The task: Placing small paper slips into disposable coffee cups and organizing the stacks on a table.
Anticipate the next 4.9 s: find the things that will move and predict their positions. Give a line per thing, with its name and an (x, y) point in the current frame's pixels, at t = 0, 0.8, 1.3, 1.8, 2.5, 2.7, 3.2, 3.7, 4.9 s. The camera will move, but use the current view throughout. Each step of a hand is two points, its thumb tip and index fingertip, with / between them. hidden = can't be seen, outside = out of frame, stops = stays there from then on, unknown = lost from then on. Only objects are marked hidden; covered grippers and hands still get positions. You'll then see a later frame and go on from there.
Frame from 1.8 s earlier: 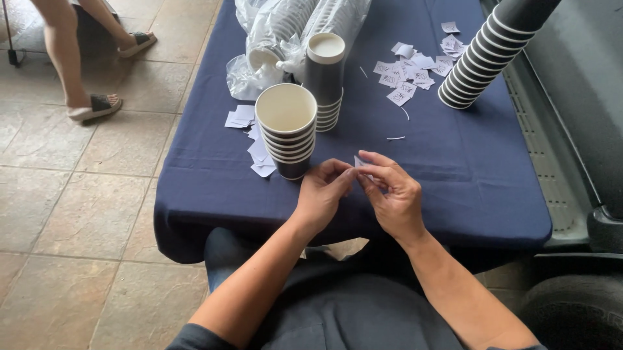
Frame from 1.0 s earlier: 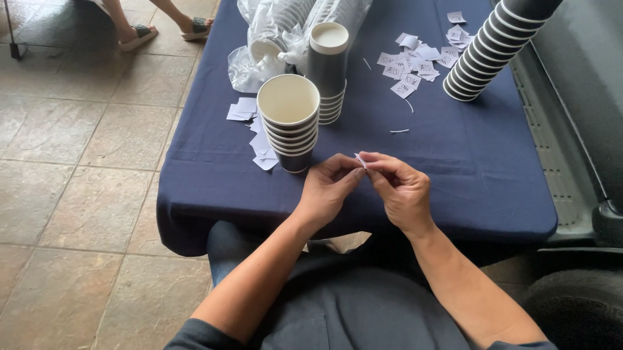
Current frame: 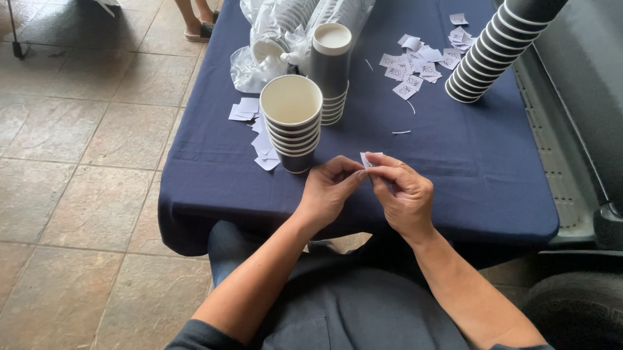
short stack of black paper cups: (293, 124) (293, 124) (293, 124) (293, 124) (293, 124) (293, 124) (293, 124) (302, 128) (339, 134)
black paper cup: (297, 162) (297, 162) (297, 162) (297, 162) (297, 162) (297, 162) (297, 162) (308, 166) (338, 166)
white square logo sticker: (367, 160) (360, 165) (393, 157) (391, 153) (347, 171) (343, 176) (365, 169) (381, 162) (351, 171)
left hand: (365, 171)/(365, 169) (361, 174)/(362, 171) (348, 193)/(348, 191) (248, 146)/(249, 140) (342, 194)/(349, 179) (338, 194)/(344, 177) (299, 178)/(288, 164) (320, 155)/(305, 131) (320, 152)/(320, 127)
right hand: (368, 172)/(368, 169) (360, 177)/(362, 169) (410, 152)/(406, 156) (410, 153)/(406, 154) (346, 187)/(349, 184) (354, 185)/(354, 174) (377, 169)/(376, 168) (395, 165)/(393, 161) (361, 170)/(362, 173)

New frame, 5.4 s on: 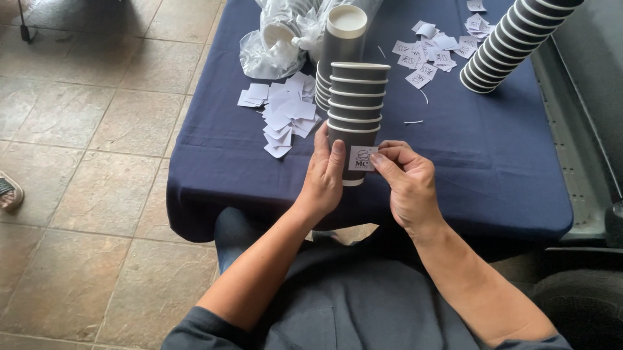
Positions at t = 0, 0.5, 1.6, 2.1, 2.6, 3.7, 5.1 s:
short stack of black paper cups: (355, 121) (355, 122) (392, 141) (466, 132) (366, 204) (324, 92) (329, 92)
black paper cup: (351, 156) (351, 156) (366, 174) (361, 211) (327, 119) (324, 70) (331, 65)
black paper cup: hidden hidden hidden (431, 159) (378, 238) (320, 132) (327, 132)
white square logo sticker: (363, 158) (360, 159) (368, 184) (355, 214) (331, 133) hidden hidden
left hand: (337, 139)/(336, 113) (362, 153)/(334, 118) (383, 181)/(369, 140) (368, 209)/(367, 198) (317, 127)/(309, 90) (326, 135)/(282, 88) (289, 129)/(278, 100)
right hand: (370, 156)/(372, 160) (364, 157)/(369, 159) (371, 155)/(391, 118) (482, 146)/(437, 119) (363, 223)/(352, 186) (419, 69)/(431, 65) (420, 82)/(434, 68)

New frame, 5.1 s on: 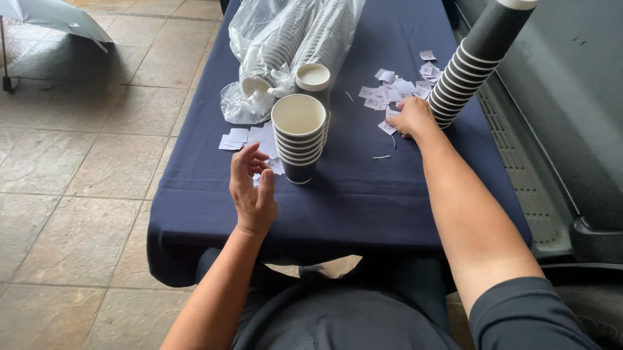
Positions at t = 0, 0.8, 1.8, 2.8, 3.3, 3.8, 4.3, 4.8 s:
left hand: (267, 172)/(257, 145) (264, 173)/(260, 146) (341, 185)/(343, 185) (354, 197)/(354, 193) stops
right hand: (387, 122)/(398, 109) (385, 124)/(395, 112) (357, 188)/(365, 171) (354, 199)/(355, 196) stops

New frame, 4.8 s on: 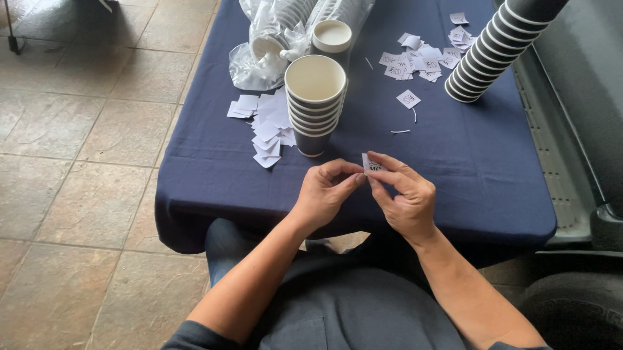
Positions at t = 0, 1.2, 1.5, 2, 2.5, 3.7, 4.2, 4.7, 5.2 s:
short stack of black paper cups: (314, 106) (314, 106) (314, 106) (314, 106) (314, 106) (330, 133) stops
black paper cup: (315, 81) (315, 81) (315, 81) (315, 81) (315, 81) (332, 87) (328, 83) (329, 86) (333, 88)
black paper cup: (312, 145) (312, 145) (312, 145) (312, 145) (312, 145) (328, 171) stops
white square logo sticker: (373, 163) (372, 171) (413, 145) (371, 155) (366, 170) (395, 103) (344, 170) (339, 169) (337, 169)
blank white sticker backing: hidden hidden (373, 150) (370, 162) (368, 173) stops
left hand: (364, 175)/(365, 170) (361, 179)/(362, 175) (351, 164)/(353, 169) (372, 170)/(374, 164) (349, 185)/(350, 170) (349, 167)/(328, 136) (320, 144)/(320, 134) (318, 146)/(322, 137) (341, 163)/(324, 137)
right hand: (367, 176)/(367, 173) (382, 165)/(382, 167) (430, 149)/(427, 150) (375, 170)/(377, 170) (378, 170)/(377, 168) (387, 150)/(397, 115) (355, 168)/(353, 168) (346, 165)/(348, 170) (339, 169)/(360, 156)

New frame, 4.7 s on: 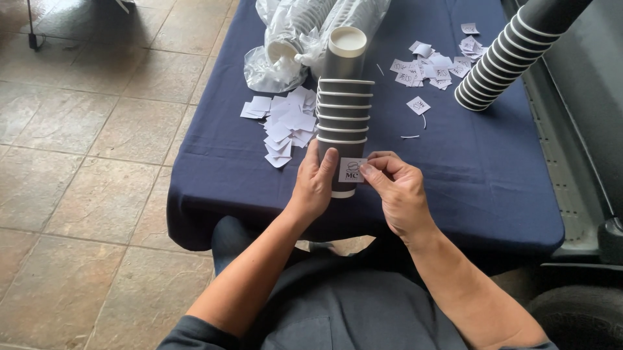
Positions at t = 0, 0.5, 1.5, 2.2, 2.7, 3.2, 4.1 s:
short stack of black paper cups: (344, 135) (346, 137) (377, 152) (356, 208) (341, 163) (361, 150) (420, 122)
short stack of black paper cups: (344, 63) (344, 63) (344, 63) (344, 63) (344, 63) (344, 63) (320, 83)
black paper cup: (347, 87) (351, 90) (394, 116) (346, 168) hidden hidden hidden
black paper cup: (342, 168) (342, 170) (357, 182) (312, 122) (333, 129) (337, 125) (397, 86)
white square logo sticker: (352, 170) (350, 170) (358, 191) (316, 127) hidden hidden hidden
left hand: (333, 146)/(336, 138) (355, 164)/(337, 138) (371, 196)/(354, 138) (310, 125)/(283, 93) (350, 155)/(325, 102) (340, 142)/(331, 100) (313, 69)/(309, 54)
right hand: (360, 166)/(361, 171) (352, 170)/(373, 158) (354, 157)/(370, 129) (353, 219)/(344, 187) (332, 202)/(346, 147) (366, 198)/(379, 147) (410, 167)/(432, 134)

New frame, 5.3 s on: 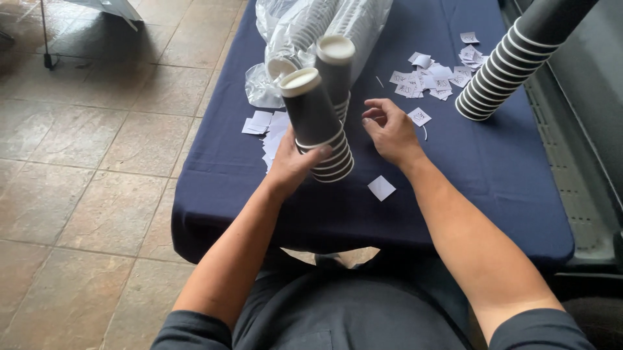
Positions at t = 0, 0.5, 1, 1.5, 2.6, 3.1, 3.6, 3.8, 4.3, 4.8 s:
short stack of black paper cups: (317, 125) (335, 154) (355, 162) (342, 166) (348, 165) stops
white square logo sticker: (420, 117) (420, 117) (420, 117) (420, 114) (386, 169) (359, 188) stops
left hand: (332, 148)/(317, 119) (313, 143)/(351, 152) (326, 174)/(305, 134) (319, 155)/(298, 133) (352, 194)/(354, 189) (351, 191)/(351, 195) (354, 193)/(357, 194) stops
right hand: (363, 121)/(365, 104) (359, 137)/(349, 115) (391, 148)/(386, 150) (415, 116)/(432, 104) (391, 165)/(400, 159) (365, 201)/(373, 190) (358, 197)/(360, 193) stops

